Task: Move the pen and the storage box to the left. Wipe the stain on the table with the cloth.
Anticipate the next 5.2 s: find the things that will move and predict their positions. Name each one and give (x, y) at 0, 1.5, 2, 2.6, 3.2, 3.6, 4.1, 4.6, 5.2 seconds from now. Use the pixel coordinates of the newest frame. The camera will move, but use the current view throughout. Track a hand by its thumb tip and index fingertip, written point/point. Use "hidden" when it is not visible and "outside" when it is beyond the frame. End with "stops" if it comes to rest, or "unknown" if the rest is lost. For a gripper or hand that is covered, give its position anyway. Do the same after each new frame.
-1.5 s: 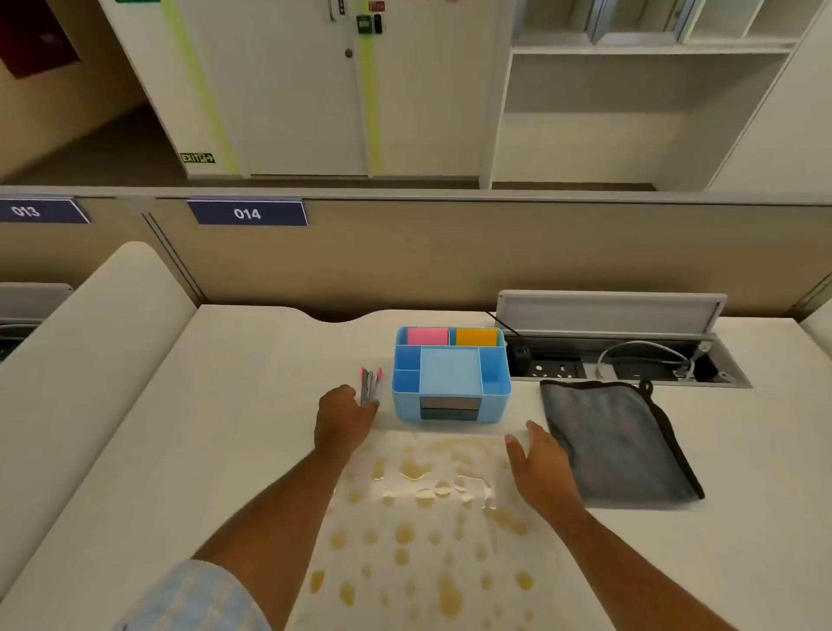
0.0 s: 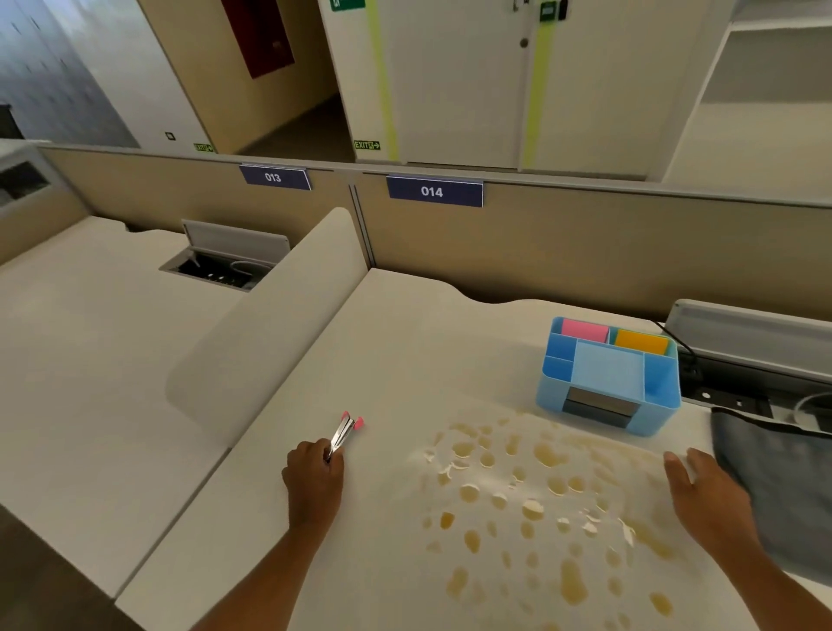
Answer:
blue desk storage box: (607, 376) (607, 375) (508, 358) (386, 350) stops
grey cloth with black trim: (783, 488) (783, 488) (783, 488) (783, 488) (783, 488) (783, 488) (794, 493) (769, 595) (739, 603)
left hand: (331, 461)/(330, 469) (553, 362)/(557, 371) (454, 341)/(454, 354) (334, 353)/(338, 351) (343, 320)/(331, 301) (525, 372)/(521, 353) (713, 482)/(694, 461) (738, 613)/(747, 600) (667, 619)/(636, 545)
right hand: (671, 461)/(690, 458) (677, 398)/(662, 388) (556, 390)/(549, 374) (413, 381)/(431, 357) (492, 378)/(512, 353) (711, 453)/(735, 448) (798, 545)/(792, 552) outside/(769, 611) (683, 568)/(713, 522)

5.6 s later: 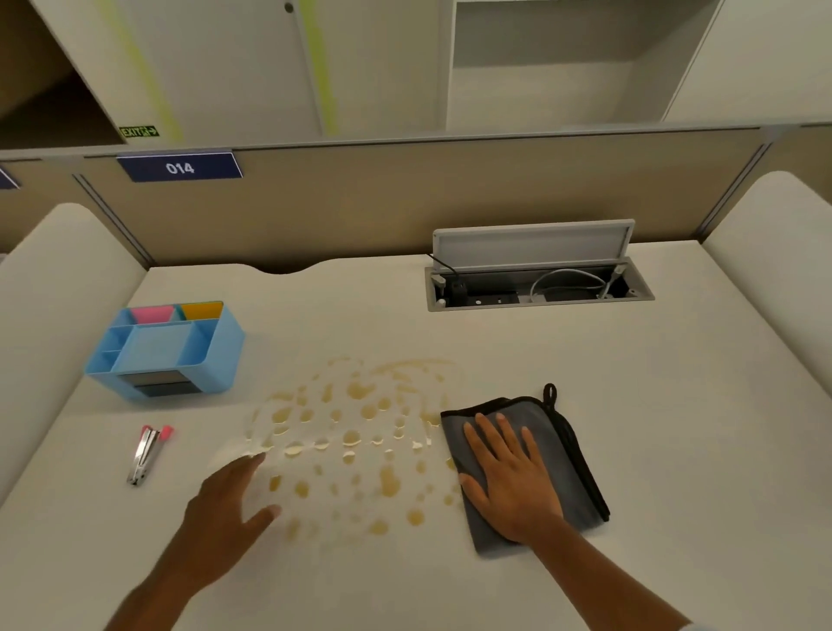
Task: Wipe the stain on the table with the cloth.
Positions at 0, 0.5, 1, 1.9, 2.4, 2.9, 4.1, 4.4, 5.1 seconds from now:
grey cloth with black trim: (523, 471) (499, 470) (493, 451) (465, 496) (447, 458) (456, 459) (474, 467) (457, 415) (440, 377)
left hand: (277, 508)/(258, 454) (223, 597)/(193, 497) (218, 601)/(191, 500) (218, 598)/(191, 500) (219, 596)/(189, 500) (218, 593)/(189, 499) (219, 597)/(188, 494) stops
right hand: (465, 472)/(473, 425) (438, 479)/(442, 433) (422, 457)/(434, 413) (391, 518)/(390, 466) (370, 470)/(379, 426) (378, 464)/(389, 422) (408, 479)/(409, 431) (391, 420)/(399, 381) (375, 377)/(386, 343)

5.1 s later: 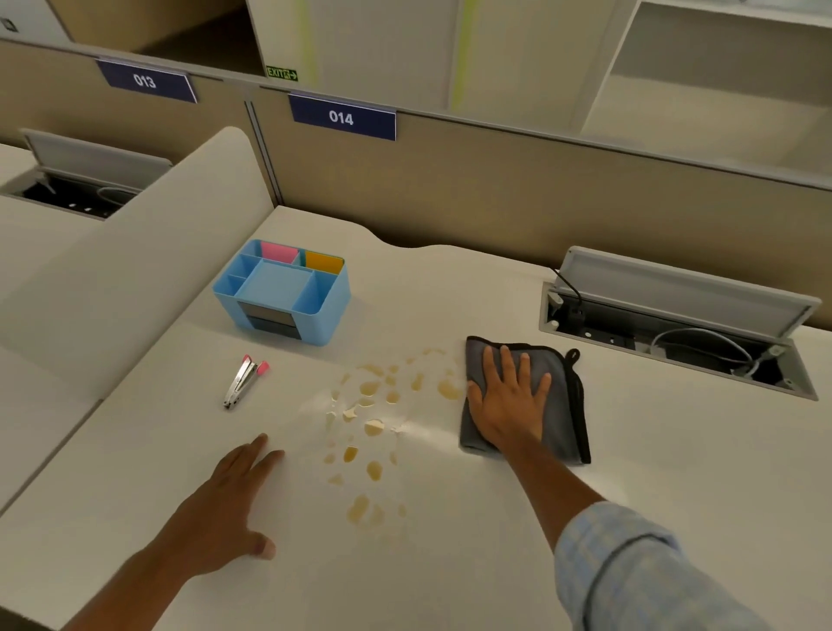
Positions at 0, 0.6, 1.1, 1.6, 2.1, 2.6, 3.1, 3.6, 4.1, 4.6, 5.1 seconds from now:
grey cloth with black trim: (524, 399) (505, 383) (465, 403) (401, 407) (389, 399) (409, 416) (378, 485) (347, 440) (446, 483) (429, 539) (501, 448)
left hand: (282, 546)/(280, 437) (278, 542)/(277, 439) (280, 539)/(274, 439) (280, 541)/(274, 440) (279, 540)/(273, 441) (230, 546)/(215, 448) (230, 548)/(213, 450) (228, 548)/(210, 449) stops
right hand: (474, 383)/(491, 350) (455, 371)/(470, 340) (421, 408)/(419, 369) (353, 422)/(346, 382) (334, 407)/(337, 369) (357, 421)/(361, 381) (331, 516)/(315, 466) (291, 455)/(293, 410) (394, 490)/(394, 439) (375, 562)/(368, 503) (443, 439)/(453, 399)

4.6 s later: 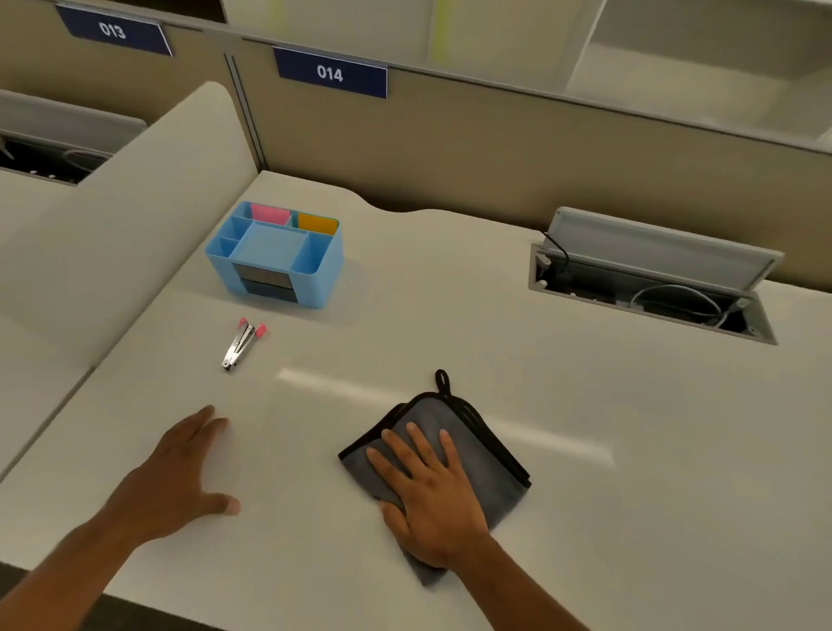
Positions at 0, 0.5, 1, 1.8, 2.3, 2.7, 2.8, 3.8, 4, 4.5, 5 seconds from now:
grey cloth with black trim: (435, 479) (500, 396) (398, 351) (362, 444) (545, 415) (561, 492) (545, 501) (460, 493) (454, 493) (482, 470) (577, 390)
left hand: (243, 505)/(218, 412) (245, 502)/(221, 407) (244, 496)/(211, 404) (243, 495)/(199, 399) (246, 497)/(205, 396) (243, 501)/(208, 402) (242, 502)/(208, 403) (439, 482)/(404, 477) (437, 480)/(412, 490) (463, 457)/(449, 467) (567, 364)/(555, 372)
right hand: (385, 502)/(376, 450) (444, 390)/(452, 353) (328, 350)/(334, 320) (313, 482)/(293, 447) (496, 409)/(498, 374) (504, 466)/(523, 431) (488, 472)/(509, 436) (514, 508)/(543, 518) (504, 506)/(522, 510) (544, 485)/(555, 494) (645, 398)/(658, 403)

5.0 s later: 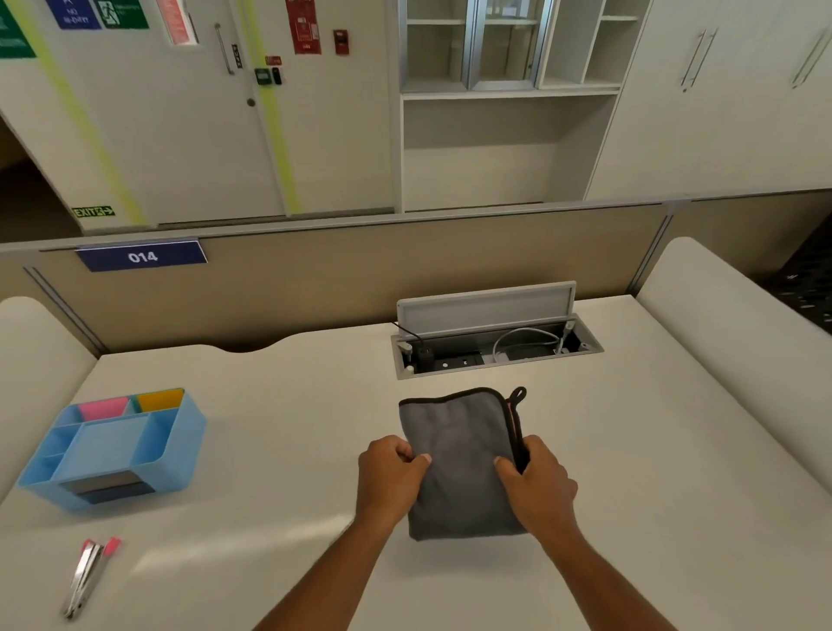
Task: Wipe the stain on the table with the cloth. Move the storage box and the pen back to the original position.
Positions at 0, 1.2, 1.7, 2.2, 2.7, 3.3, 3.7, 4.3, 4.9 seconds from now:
blue desk storage box: (113, 449) (113, 449) (113, 449) (113, 449) (113, 449) (120, 444) (190, 407) (331, 389) (355, 394)
grey cloth with black trim: (462, 463) (473, 414) stops
left hand: (427, 452)/(419, 465) (453, 452)/(443, 415) (419, 447)/(403, 407) (207, 416)/(188, 397) (20, 454)/(4, 444) (37, 469)/(55, 457) (117, 423)/(127, 422) (279, 401)/(287, 400) (305, 406)/(313, 404)
right hand: (501, 455)/(512, 455) (457, 439)/(467, 411) (449, 433)/(462, 403) (310, 412)/(331, 383) (164, 441)/(187, 416) (154, 456)/(170, 436) (229, 420)/(247, 394) (376, 408)/(377, 381) (400, 409)/(400, 390)

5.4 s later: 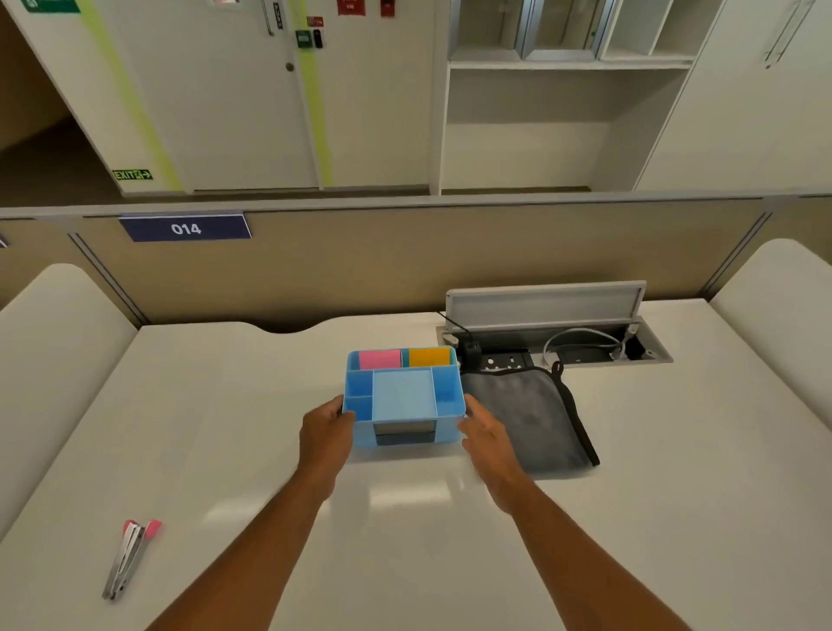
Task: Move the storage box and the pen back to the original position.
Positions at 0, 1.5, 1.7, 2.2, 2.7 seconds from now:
silver and pink stapler: (129, 559) (164, 523) (219, 476) (318, 417) (323, 415)
left hand: (350, 410)/(362, 398) (171, 527)/(155, 554) (221, 494)/(217, 510) (327, 424)/(312, 428) (329, 421)/(315, 425)
right hand: (459, 416)/(447, 400) (502, 532)/(517, 519) (503, 533)/(519, 515) stops

